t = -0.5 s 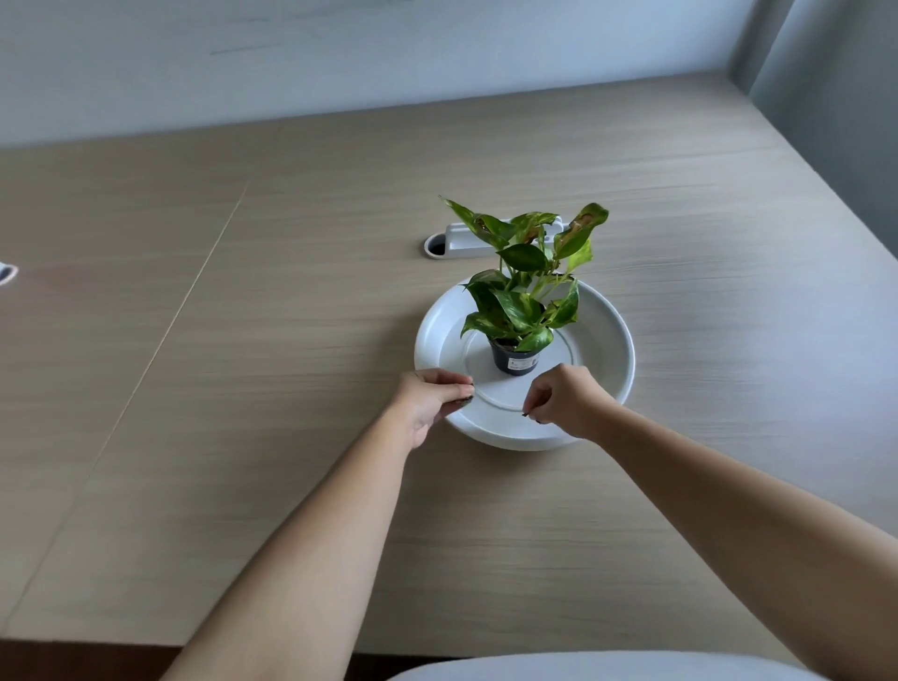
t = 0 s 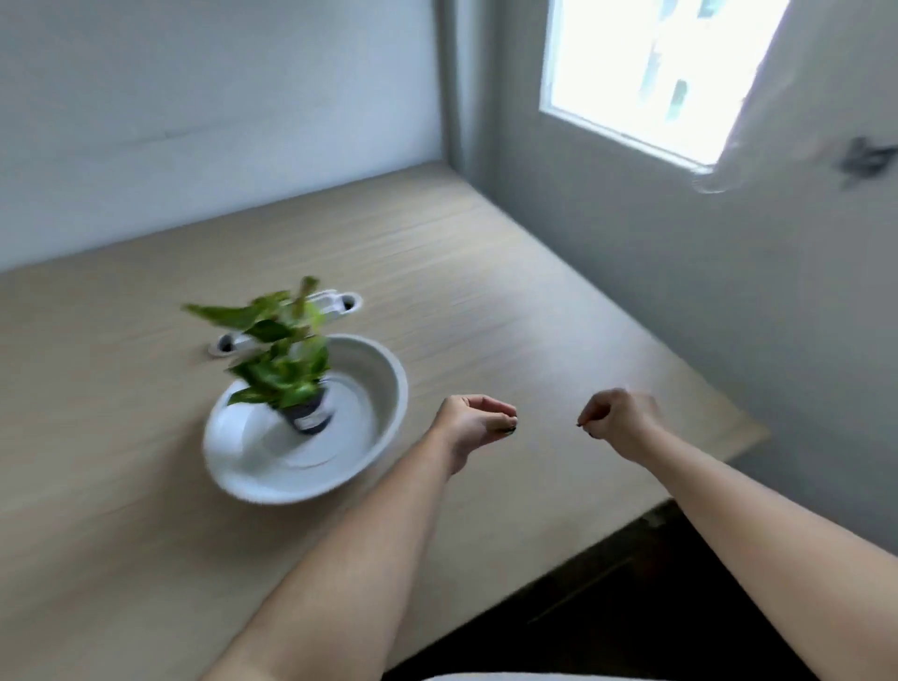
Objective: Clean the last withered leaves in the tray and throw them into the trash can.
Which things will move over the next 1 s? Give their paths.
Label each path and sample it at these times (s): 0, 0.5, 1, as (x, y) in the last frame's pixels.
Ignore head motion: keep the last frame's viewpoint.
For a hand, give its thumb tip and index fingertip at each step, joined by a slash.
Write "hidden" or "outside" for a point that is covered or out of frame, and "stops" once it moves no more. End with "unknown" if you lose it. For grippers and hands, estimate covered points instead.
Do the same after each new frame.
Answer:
small withered leaf bits: (512, 425) outside (870, 584)
small withered leaf bits: (579, 425) outside outside
left hand: (514, 428)/(513, 418) outside (871, 584)/(880, 578)
right hand: (593, 431)/(578, 428) outside outside

